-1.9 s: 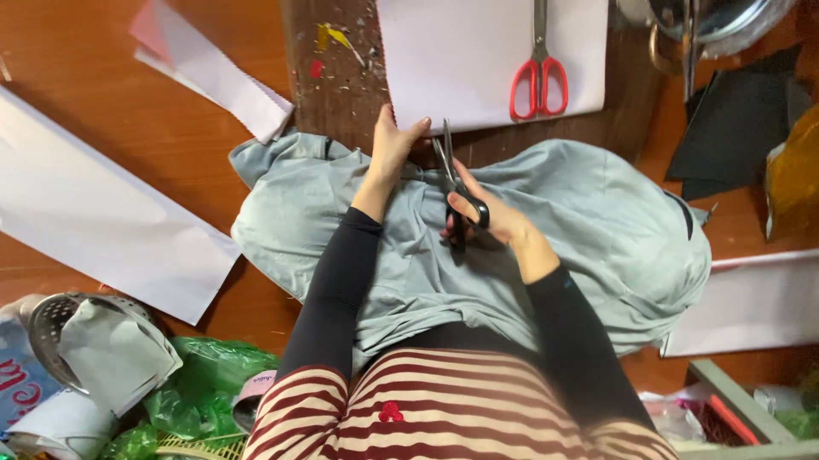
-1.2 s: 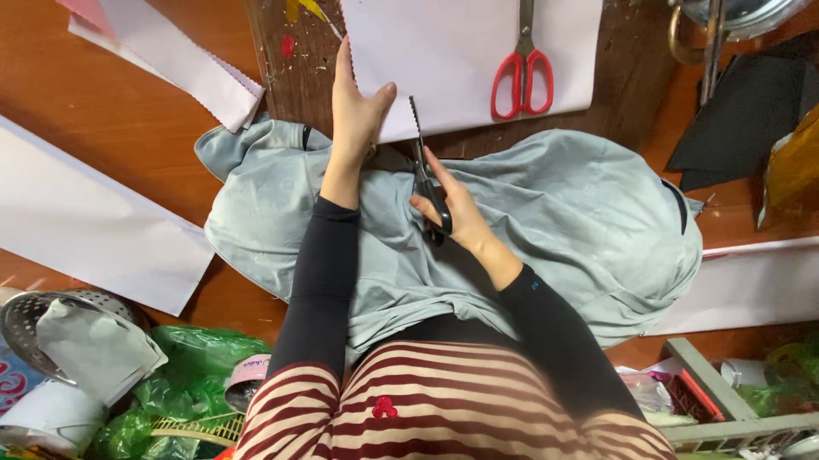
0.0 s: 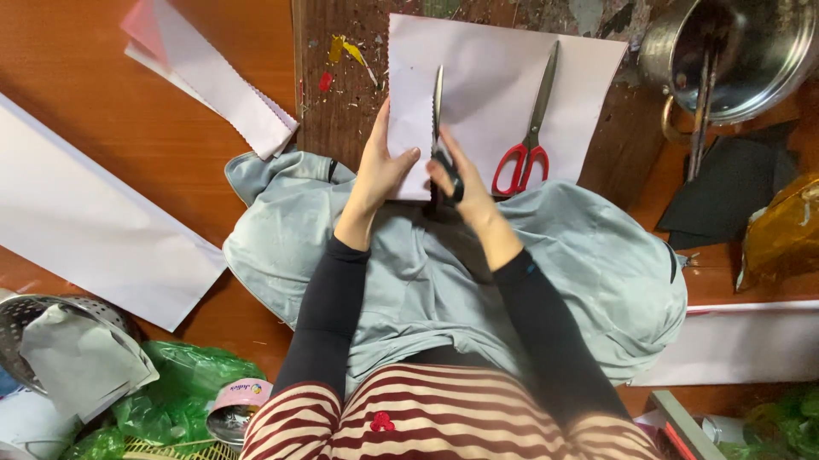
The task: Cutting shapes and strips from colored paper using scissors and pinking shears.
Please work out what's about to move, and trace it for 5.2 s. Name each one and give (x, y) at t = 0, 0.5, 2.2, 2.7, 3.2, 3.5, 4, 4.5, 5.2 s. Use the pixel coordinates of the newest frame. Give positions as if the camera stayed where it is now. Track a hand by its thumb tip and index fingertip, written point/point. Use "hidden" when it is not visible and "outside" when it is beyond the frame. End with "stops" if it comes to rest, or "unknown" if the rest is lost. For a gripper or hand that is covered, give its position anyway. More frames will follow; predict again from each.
black-handled pinking shears: (439, 146) (444, 103) (436, 210) (432, 206) (432, 207) (431, 205) (423, 208) (401, 334) (498, 213)
folded pale pink paper sheet: (499, 110) (504, 131) stops
zigzag-edged pale paper strip: hidden (413, 109) (214, 72) stops
right hand: (423, 168)/(437, 126) (421, 129)/(438, 85) (428, 228)/(429, 194) (423, 226)/(425, 190) (423, 225)/(426, 189) (422, 225)/(425, 189) (411, 247)/(419, 200) (397, 368)/(372, 322) (480, 248)/(513, 199)

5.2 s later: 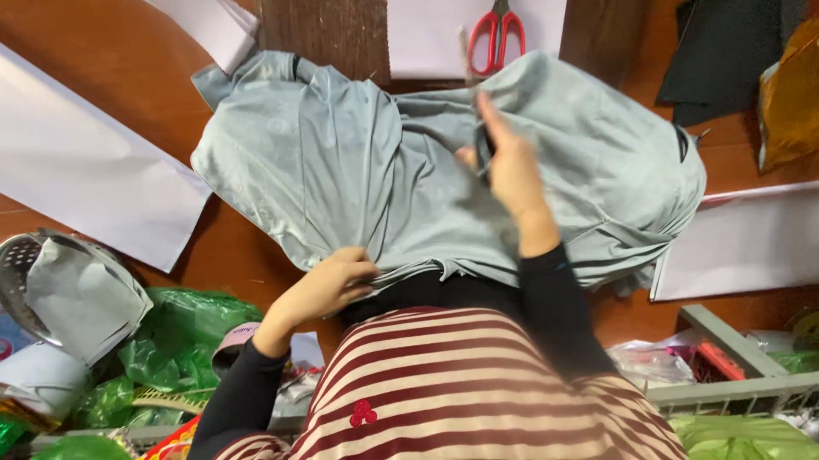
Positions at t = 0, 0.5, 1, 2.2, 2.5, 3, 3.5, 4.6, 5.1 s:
black-handled pinking shears: (480, 125) (418, 256) (467, 127) (442, 101) (446, 106) stops
red-handled scissors: (498, 26) (498, 26) (498, 26) (498, 26) (498, 26) (498, 26) (498, 26) (495, 21) (543, 17)
folded pale pink paper sheet: (473, 33) (473, 33) (473, 33) outside outside outside outside outside outside
left hand: (371, 292)/(376, 277) (340, 320)/(339, 315) (383, 56)/(376, 40) (404, 62)/(401, 45) (406, 64)/(403, 48) (406, 63)/(402, 47) (406, 62)/(403, 47) (405, 68)/(401, 53) (406, 67)/(402, 54)
right hand: (461, 154)/(486, 92) (423, 279)/(402, 233) (445, 146)/(467, 103) (442, 130)/(448, 69) (535, 12)/outside outside (567, 15)/outside (485, 69)/(499, 21) (501, 80)/(513, 36)

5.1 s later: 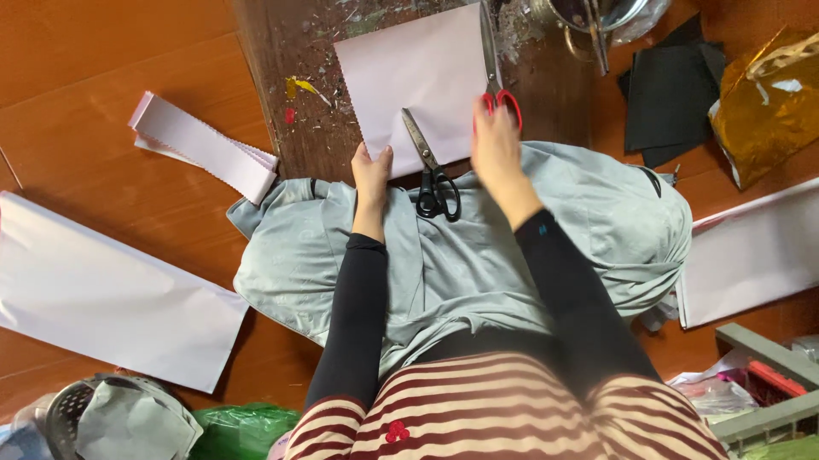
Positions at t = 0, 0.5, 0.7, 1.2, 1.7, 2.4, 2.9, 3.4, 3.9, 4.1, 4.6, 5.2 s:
black-handled pinking shears: (431, 171) (424, 150) (419, 143) (438, 225) (418, 199) (413, 185) (405, 159) (397, 126) (384, 85) (383, 87) (432, 161) (452, 176)
zigzag-edged pale paper strip: hidden hidden hidden hidden hidden hidden hidden hidden (359, 99) (360, 101) (189, 141) (194, 143)
left hand: (389, 147)/(384, 137) (385, 148)/(382, 138) (390, 153)/(381, 141) (393, 155)/(378, 140) (391, 156)/(376, 138) (379, 140)/(348, 111) (374, 140)/(343, 103) (376, 137)/(341, 101) (377, 140)/(344, 100) (371, 138)/(338, 101) (215, 153)/(169, 157) (369, 134)/(360, 127)
right hand: (472, 142)/(473, 107) (428, 199)/(429, 165) (419, 183)/(427, 152) (439, 228)/(426, 227) (406, 211)/(405, 207) (392, 195)/(397, 193) (381, 166)/(392, 172) (374, 139)/(384, 140) (359, 101)/(370, 64) (361, 102)/(368, 64) (411, 176)/(413, 140) (432, 190)/(443, 160)

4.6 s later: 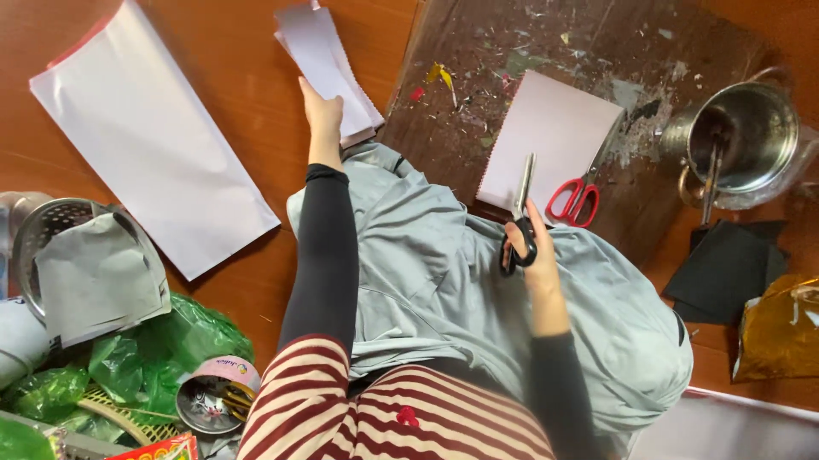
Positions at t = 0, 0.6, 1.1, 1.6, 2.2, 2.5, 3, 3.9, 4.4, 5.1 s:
black-handled pinking shears: (521, 220) (527, 241) (529, 250) (500, 258) (488, 224) (487, 222) (481, 217) (498, 173) (508, 145) (528, 174)
folded pale pink paper sheet: (548, 147) (548, 147) (562, 155) (517, 125) (516, 137) (514, 134) (505, 143) (512, 160) (528, 157) (528, 157)
zigzag-edged pale paper strip: hidden hidden hidden hidden hidden hidden hidden hidden (491, 146) (330, 64)
left hand: (339, 94)/(298, 72) (481, 163)/(474, 151) (518, 194)/(511, 170) (483, 162)/(474, 134) (486, 173)/(479, 147) (484, 174)/(478, 147) (474, 166)/(458, 121) (484, 178)/(472, 134) (483, 177)/(475, 129) (360, 87)/(314, 53)
right hand: (509, 226)/(525, 196) (510, 245)/(531, 224) (516, 248)/(535, 227) (495, 265)/(506, 230) (470, 233)/(491, 201) (477, 225)/(493, 196) (468, 219)/(484, 191) (481, 177)/(498, 153) (488, 148)/(508, 120) (508, 182)/(533, 150)

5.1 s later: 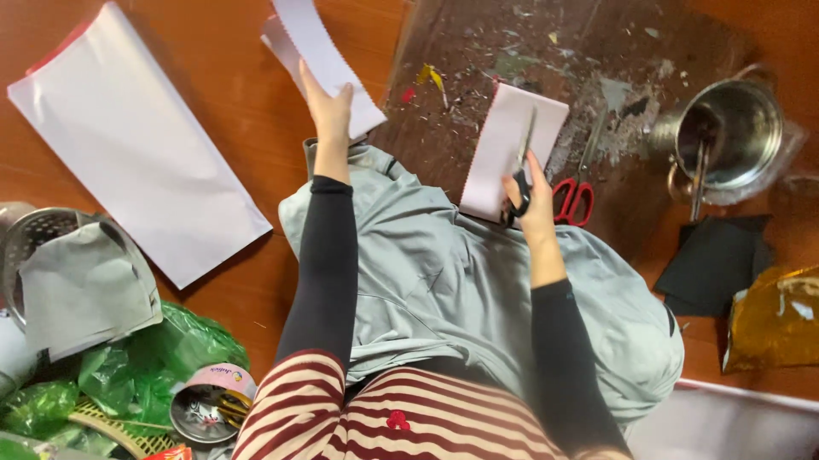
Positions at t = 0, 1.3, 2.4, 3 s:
black-handled pinking shears: (521, 172) (529, 197) (490, 239) (482, 244)
folded pale pink paper sheet: (513, 153) (520, 163) (493, 145) (485, 150)
zigzag-edged pale paper strip: (328, 64) (343, 91) stops
left hand: (355, 89)/(310, 55) (496, 215)/(488, 192) (481, 192)/(469, 153) (472, 184)/(461, 140)
right hand: (502, 180)/(526, 149) (508, 203)/(539, 178) (473, 248)/(492, 214) (470, 255)/(483, 225)

